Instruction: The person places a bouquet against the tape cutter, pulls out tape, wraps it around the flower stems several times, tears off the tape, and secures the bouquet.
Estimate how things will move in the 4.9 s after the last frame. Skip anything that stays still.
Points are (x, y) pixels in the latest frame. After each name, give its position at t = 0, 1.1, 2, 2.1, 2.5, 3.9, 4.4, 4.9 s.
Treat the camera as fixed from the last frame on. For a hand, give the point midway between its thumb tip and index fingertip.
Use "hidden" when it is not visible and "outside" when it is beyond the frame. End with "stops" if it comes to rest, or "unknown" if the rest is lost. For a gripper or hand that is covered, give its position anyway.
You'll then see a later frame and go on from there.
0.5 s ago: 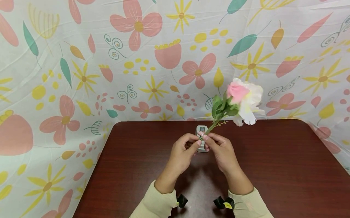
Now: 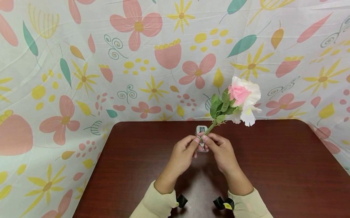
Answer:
bouquet of pink and white flowers: (226, 111) (228, 113) (230, 114) (231, 114) (231, 114) (225, 113) (225, 116) (208, 108)
left hand: (207, 142) (207, 141) (207, 140) (207, 140) (206, 139) (209, 142) (209, 142) (202, 136)

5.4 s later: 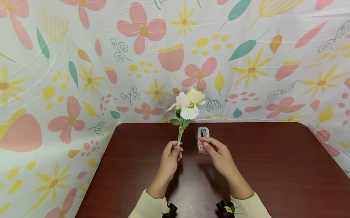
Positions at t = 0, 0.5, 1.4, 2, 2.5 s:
bouquet of pink and white flowers: (184, 119) (179, 130) (182, 139) (180, 141) (180, 142)
left hand: (186, 145) (182, 154) (187, 160) (186, 162) (185, 162)
right hand: (207, 141) (201, 150) (186, 157) stops

